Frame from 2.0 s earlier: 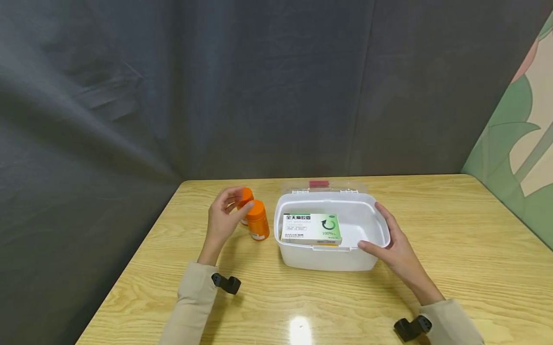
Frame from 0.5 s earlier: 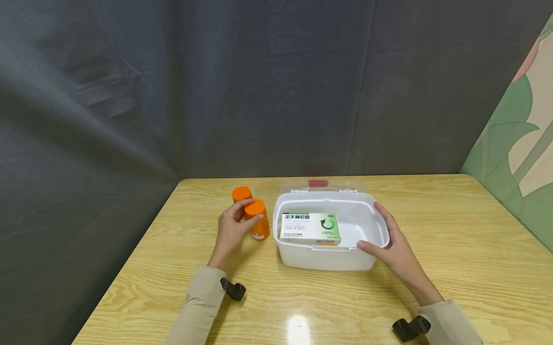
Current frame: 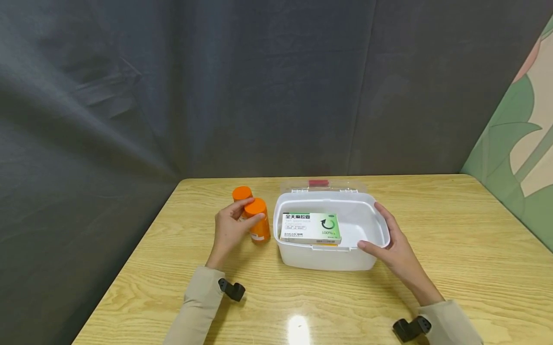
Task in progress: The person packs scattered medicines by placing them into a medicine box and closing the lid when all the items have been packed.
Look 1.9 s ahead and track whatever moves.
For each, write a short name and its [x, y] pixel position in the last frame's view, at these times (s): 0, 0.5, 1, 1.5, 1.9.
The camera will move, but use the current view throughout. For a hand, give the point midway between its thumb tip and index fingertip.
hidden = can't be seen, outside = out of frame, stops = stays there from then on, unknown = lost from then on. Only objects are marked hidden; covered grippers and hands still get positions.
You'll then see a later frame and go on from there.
orange pill bottle: [257, 219] [257, 212] [255, 204] [264, 192] [272, 190]
left hand: [265, 206] [264, 199] [261, 191] [273, 177] [281, 174]

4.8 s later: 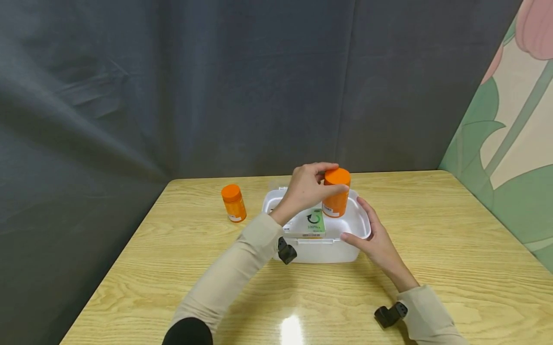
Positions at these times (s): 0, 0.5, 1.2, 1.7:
orange pill bottle: [336, 193] [339, 196] [341, 203] [343, 209]
left hand: [350, 176] [353, 180] [355, 187] [356, 194]

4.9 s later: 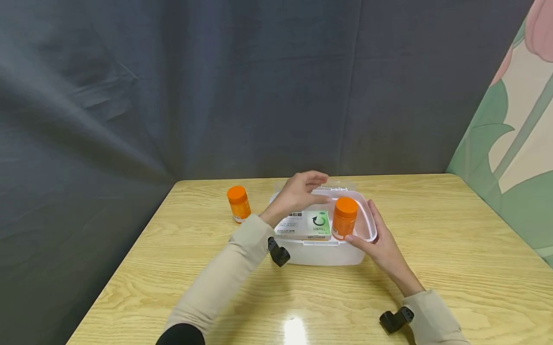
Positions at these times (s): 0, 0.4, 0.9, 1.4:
left hand: [336, 189] [328, 186] [315, 180] [298, 177]

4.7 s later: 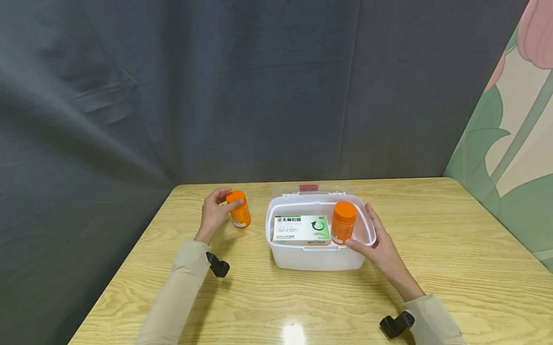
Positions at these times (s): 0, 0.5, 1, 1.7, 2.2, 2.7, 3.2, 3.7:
orange pill bottle: [239, 209] [239, 209] [238, 210] [240, 205] [245, 202] [246, 200] [247, 197] [250, 195]
left hand: [243, 196] [245, 198] [245, 198] [246, 191] [253, 187] [255, 186] [256, 182] [259, 180]

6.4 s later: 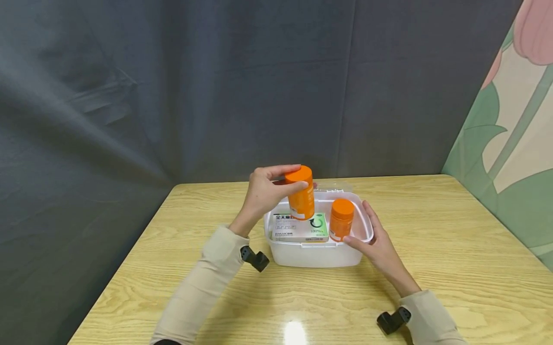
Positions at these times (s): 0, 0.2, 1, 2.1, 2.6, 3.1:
orange pill bottle: [301, 193] [304, 195] [318, 199] [336, 208] [343, 212] [346, 216]
left hand: [309, 176] [314, 178] [328, 181] [348, 189] [354, 193] [360, 200]

